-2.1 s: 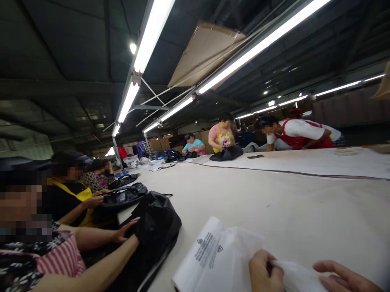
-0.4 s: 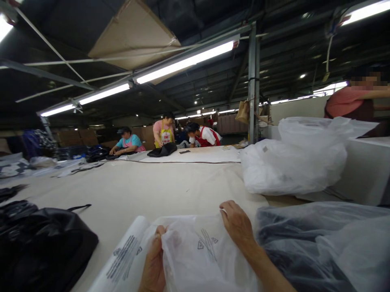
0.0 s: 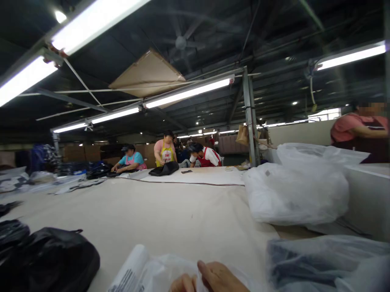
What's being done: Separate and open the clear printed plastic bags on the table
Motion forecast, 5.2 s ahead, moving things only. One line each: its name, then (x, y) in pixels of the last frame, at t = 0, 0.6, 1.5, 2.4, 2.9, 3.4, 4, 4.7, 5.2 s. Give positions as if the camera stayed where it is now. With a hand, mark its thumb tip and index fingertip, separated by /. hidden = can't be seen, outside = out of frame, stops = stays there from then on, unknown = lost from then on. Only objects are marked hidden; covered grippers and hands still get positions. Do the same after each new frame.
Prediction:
bunch of clear printed plastic bags: (195, 277) outside outside outside outside outside outside outside outside
right hand: (198, 279)/(202, 288) (215, 281)/(221, 284) (216, 283)/outside (220, 268)/(223, 277) (243, 283)/outside outside (202, 259)/(210, 267) (205, 267)/(211, 278) outside

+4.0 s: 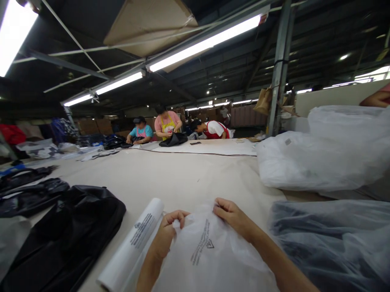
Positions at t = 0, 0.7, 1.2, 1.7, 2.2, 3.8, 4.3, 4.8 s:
roll of clear printed plastic bags: (132, 245) (132, 245) (132, 245) (132, 245) (132, 245) (130, 231) (123, 226) (117, 221)
bunch of clear printed plastic bags: (210, 253) (215, 259) (193, 275) (198, 276) (203, 276) hidden hidden (284, 263)
left hand: (182, 233)/(181, 230) (193, 220)/(193, 228) (184, 218)/(184, 223) (178, 213)/(179, 218) (199, 214)/(196, 222) (130, 231)/(123, 222) unknown
right hand: (210, 209)/(217, 216) (213, 215)/(218, 223) outside unknown

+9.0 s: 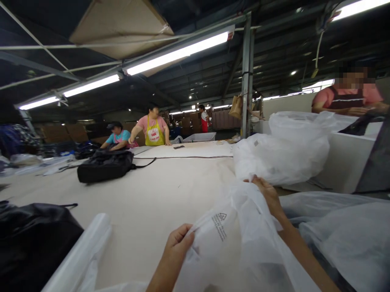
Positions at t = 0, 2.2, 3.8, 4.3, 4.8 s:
bunch of clear printed plastic bags: (238, 243) (229, 261) (241, 246) (251, 239) (262, 231)
left hand: (196, 232)/(198, 239) (220, 263)/(224, 262) (187, 232)/(187, 240) unknown

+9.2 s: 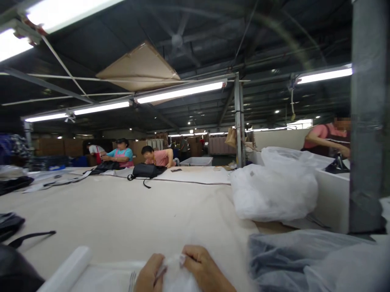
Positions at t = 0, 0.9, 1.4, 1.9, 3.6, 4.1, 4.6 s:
bunch of clear printed plastic bags: (178, 276) (182, 286) (180, 255) (170, 289) hidden outside outside
right hand: (182, 259)/(190, 267) (192, 242)/(196, 253) (191, 243)/(197, 250) (194, 239)/(196, 249) unknown

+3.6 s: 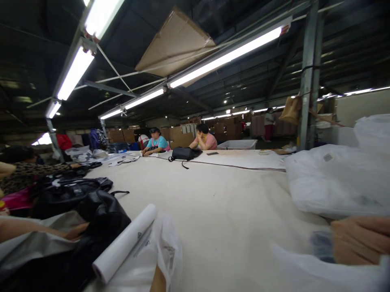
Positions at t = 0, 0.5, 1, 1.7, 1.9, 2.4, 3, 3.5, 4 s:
bunch of clear printed plastic bags: hidden (266, 275) (281, 278) outside outside (265, 277) (296, 276) (310, 280) (314, 288)

